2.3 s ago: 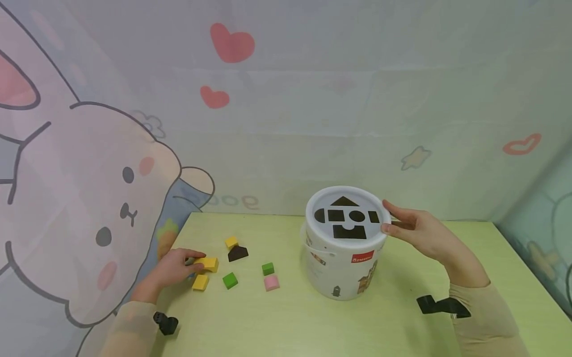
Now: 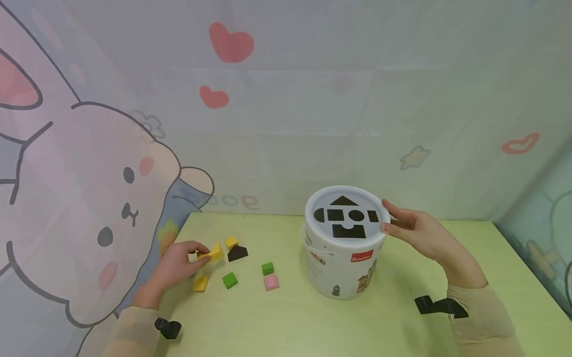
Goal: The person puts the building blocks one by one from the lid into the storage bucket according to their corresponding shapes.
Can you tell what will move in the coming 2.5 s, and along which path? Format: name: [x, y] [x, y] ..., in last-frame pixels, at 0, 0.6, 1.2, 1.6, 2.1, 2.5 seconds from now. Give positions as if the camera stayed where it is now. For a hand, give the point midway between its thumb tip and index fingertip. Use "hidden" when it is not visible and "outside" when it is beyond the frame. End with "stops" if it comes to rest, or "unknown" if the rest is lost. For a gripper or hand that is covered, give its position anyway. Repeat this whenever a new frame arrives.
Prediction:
yellow arch block: [212, 254] [237, 245] [266, 239] [280, 234] [291, 230] [309, 224]
left hand: [214, 252] [237, 245] [263, 240] [275, 236] [286, 231] [301, 226]

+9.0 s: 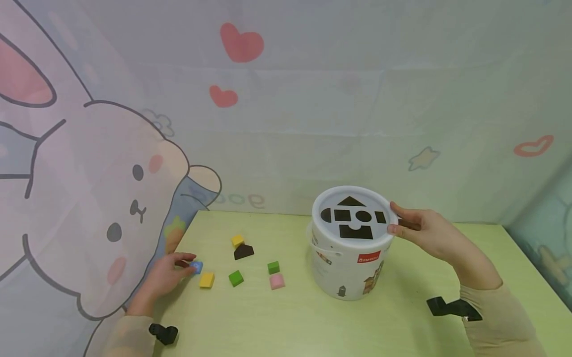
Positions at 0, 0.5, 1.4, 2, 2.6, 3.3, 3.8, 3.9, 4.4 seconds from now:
blue square block: [197, 267] [195, 267] [191, 269] [192, 270] [216, 245] [301, 214] [354, 207] [362, 208] [374, 204]
left hand: [201, 258] [201, 260] [201, 263] [198, 265] [223, 241] [301, 214] [351, 207] [358, 207] [370, 204]

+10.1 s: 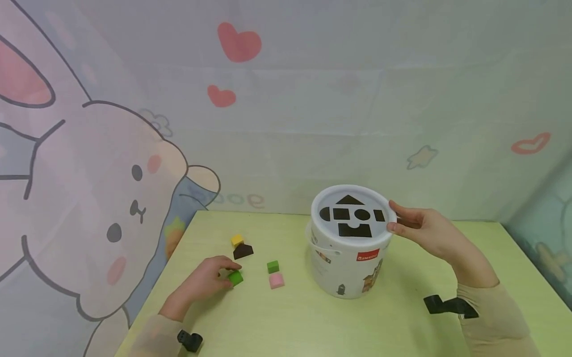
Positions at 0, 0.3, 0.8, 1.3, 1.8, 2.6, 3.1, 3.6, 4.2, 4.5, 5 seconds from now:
green square block: [235, 278] [236, 278] [237, 278] [238, 273] [243, 264] [260, 253] [282, 233] [321, 218] [363, 214] [369, 209] [375, 204]
left hand: [239, 270] [239, 272] [241, 276] [243, 268] [247, 260] [263, 250] [281, 230] [317, 218] [358, 214] [365, 208] [371, 205]

